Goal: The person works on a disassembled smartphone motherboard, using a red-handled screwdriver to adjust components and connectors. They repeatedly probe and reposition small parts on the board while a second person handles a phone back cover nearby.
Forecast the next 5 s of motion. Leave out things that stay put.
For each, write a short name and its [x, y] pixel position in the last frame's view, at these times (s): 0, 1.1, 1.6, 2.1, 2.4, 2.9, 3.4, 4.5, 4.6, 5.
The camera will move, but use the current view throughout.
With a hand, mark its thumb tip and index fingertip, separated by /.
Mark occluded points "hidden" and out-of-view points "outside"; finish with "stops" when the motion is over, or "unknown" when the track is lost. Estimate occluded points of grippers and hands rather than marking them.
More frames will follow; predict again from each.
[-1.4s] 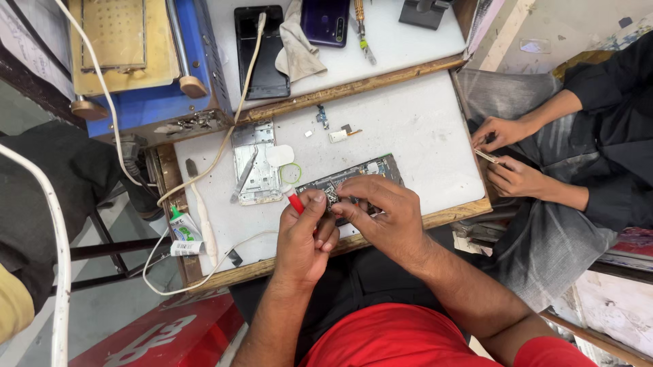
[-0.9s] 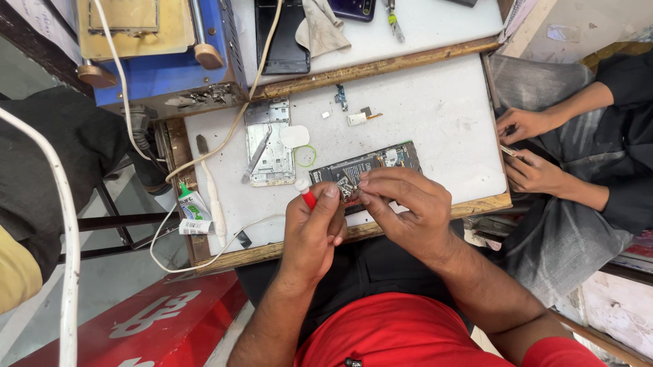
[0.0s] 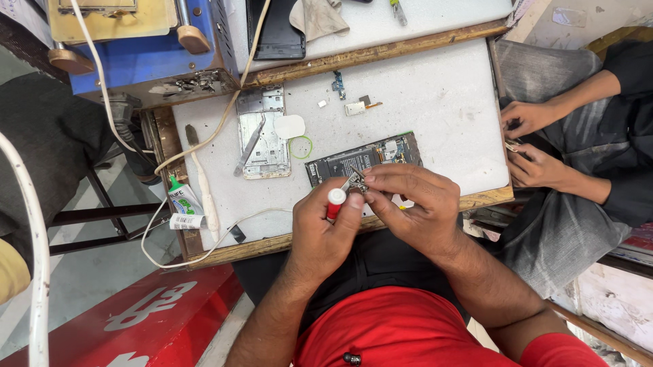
red-handled screwdriver with white cap: [334, 207] [331, 203] [326, 203] [337, 203] [339, 207] [335, 206] [348, 212] [358, 231] stops
small phone circuit board: [355, 181] [357, 176] [364, 176] [366, 174] [365, 173] [364, 176] [362, 175] [370, 183] [371, 184] [372, 189]
left hand: [359, 197]/[358, 185] [353, 187]/[346, 176] [348, 186]/[342, 180] [361, 193]/[356, 178] [363, 193]/[358, 179] [364, 196]/[359, 180] [363, 195]/[353, 180] [363, 205]/[353, 188] [363, 204]/[353, 183] [361, 203]/[358, 185]
right hand: [365, 193]/[371, 180] [362, 189]/[367, 171] [365, 195]/[371, 182] [379, 184]/[384, 172] [377, 183]/[382, 171] [372, 188]/[376, 179] [369, 189]/[372, 178] [375, 192]/[384, 179] [376, 193]/[385, 178] [378, 196]/[383, 185]

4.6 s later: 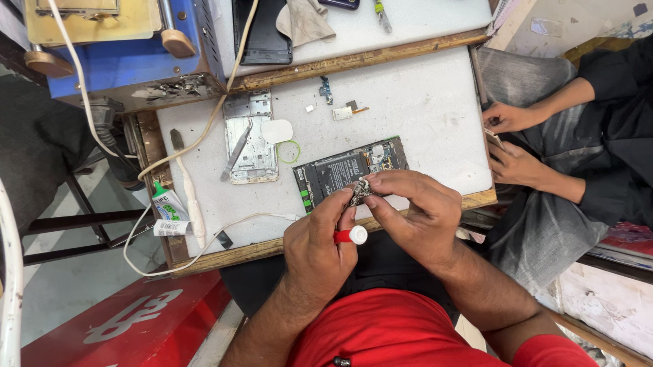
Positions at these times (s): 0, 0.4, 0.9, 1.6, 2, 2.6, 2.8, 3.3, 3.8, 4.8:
red-handled screwdriver with white cap: [346, 236] [344, 236] [334, 234] [324, 220] [345, 227] [333, 218] [267, 209] [132, 124] [356, 234] [362, 230]
small phone circuit board: [360, 190] [361, 195] [358, 196] [350, 187] [359, 188] [361, 189] [296, 175] [169, 99] [181, 94] [181, 94]
left hand: [353, 208]/[343, 188] [351, 207]/[348, 190] [347, 207]/[344, 192] [340, 202]/[334, 183] [347, 203]/[345, 184] [349, 203]/[346, 184] [287, 190]/[283, 175] [155, 103]/[126, 107] [374, 237]/[339, 220] [379, 231]/[358, 218]
right hand: [367, 197]/[375, 182] [368, 200]/[373, 189] [366, 203]/[374, 191] [367, 200]/[372, 189] [360, 196]/[367, 189] [387, 191]/[388, 192] [411, 188]/[407, 192] [417, 191]/[420, 187] [377, 217]/[380, 214] [371, 223]/[378, 215]

